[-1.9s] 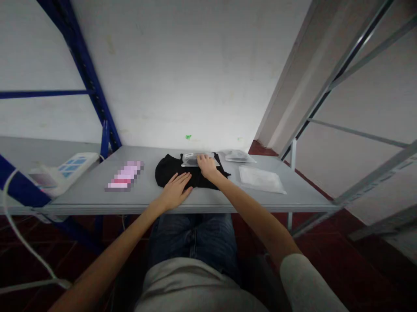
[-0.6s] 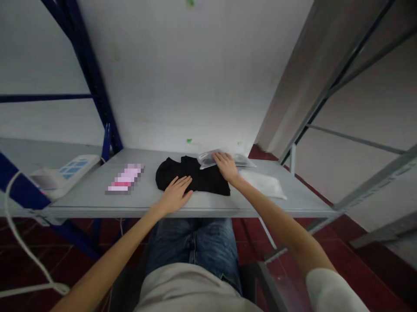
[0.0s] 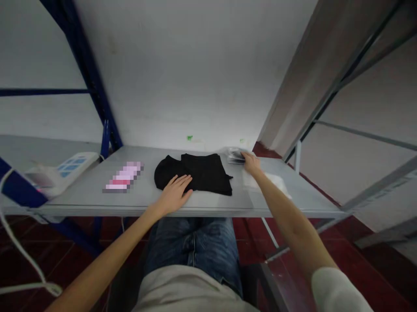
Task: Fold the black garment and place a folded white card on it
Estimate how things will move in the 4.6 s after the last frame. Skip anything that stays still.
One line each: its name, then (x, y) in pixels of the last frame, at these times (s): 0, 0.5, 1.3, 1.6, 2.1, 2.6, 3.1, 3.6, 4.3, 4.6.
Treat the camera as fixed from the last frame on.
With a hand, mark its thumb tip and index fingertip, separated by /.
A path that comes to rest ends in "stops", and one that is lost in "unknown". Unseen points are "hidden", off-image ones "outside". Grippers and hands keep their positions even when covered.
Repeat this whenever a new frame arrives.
left hand: (192, 192)/(194, 180) (191, 195)/(193, 187) (183, 160)/(184, 159) (183, 160)/(185, 157) (170, 165)/(172, 162) (162, 164)/(166, 160) (149, 185)/(162, 177) (156, 194)/(158, 191) (159, 172)/(152, 165) (158, 167)/(156, 160)
right hand: (248, 162)/(241, 153) (223, 161)/(219, 153) (218, 162)/(215, 160) (221, 169)/(217, 167) (225, 181)/(219, 178) (221, 188)/(217, 185) (229, 201)/(225, 194) (232, 196)/(227, 196) (225, 169)/(221, 167) (174, 180)/(178, 164)

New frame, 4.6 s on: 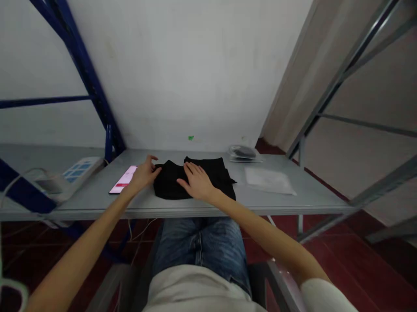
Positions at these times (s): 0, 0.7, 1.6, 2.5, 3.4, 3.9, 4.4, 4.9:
translucent white plastic bag: (269, 180) (269, 180) (269, 180) (269, 180) (265, 177) (190, 173) (188, 177) (186, 179)
left hand: (161, 169)/(158, 161) (212, 167)/(211, 161) (208, 167)/(204, 166) (200, 184)/(204, 179) (202, 188)/(201, 178) (195, 183)/(196, 172) (196, 183)/(199, 177) (199, 184)/(200, 183)
right hand: (177, 181)/(180, 164) (208, 189)/(206, 184) (217, 178)/(220, 170) (217, 175)/(215, 169) (277, 185)/(274, 186) (212, 175)/(201, 173) (210, 176)/(206, 173) (207, 179)/(204, 178)

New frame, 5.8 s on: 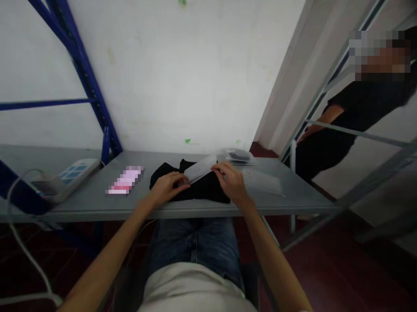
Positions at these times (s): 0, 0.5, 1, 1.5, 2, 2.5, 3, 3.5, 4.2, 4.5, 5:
translucent white plastic bag: (199, 170) (198, 170) (194, 164) (197, 168) (198, 170) (197, 168) (182, 167) stops
left hand: (189, 185)/(188, 182) (183, 177)/(185, 177) (176, 174)/(186, 168) (187, 178)/(189, 165) (186, 181)/(193, 168) (183, 178)/(190, 166) (177, 177)/(183, 163) (177, 177)/(183, 163) (178, 178)/(185, 164) stops
right hand: (215, 169)/(210, 170) (216, 170)/(209, 167) (201, 178)/(194, 174) (200, 177)/(201, 180) (207, 179)/(206, 168) (205, 176)/(203, 165) (209, 176)/(214, 176) (206, 175)/(209, 172) (200, 177)/(206, 172) (200, 176)/(205, 172) (207, 177)/(207, 172)

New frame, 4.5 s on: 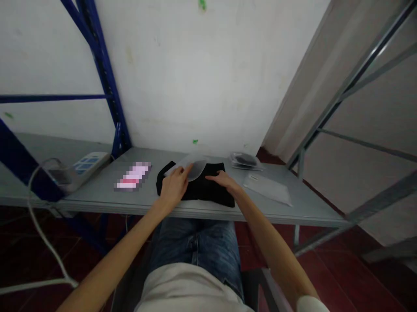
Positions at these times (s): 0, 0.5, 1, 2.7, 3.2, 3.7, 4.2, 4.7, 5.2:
translucent white plastic bag: (189, 166) (189, 165) (187, 165) (188, 167) (188, 169) (190, 171) (195, 174) (195, 173) (200, 172)
left hand: (185, 178)/(192, 164) (186, 179)/(193, 166) (187, 181)/(195, 167) (192, 184)/(205, 172) (190, 181)/(190, 172) (185, 179)/(191, 177) (178, 175)/(175, 173) (176, 175)/(176, 170) (182, 174)/(184, 172)
right hand: (206, 177)/(211, 174) (213, 179)/(213, 174) (206, 172)/(208, 165) (198, 167)/(195, 164) (199, 172)/(197, 170) (207, 179)/(203, 177) (189, 187)/(186, 180) (183, 181)/(181, 182) (221, 183)/(218, 184)

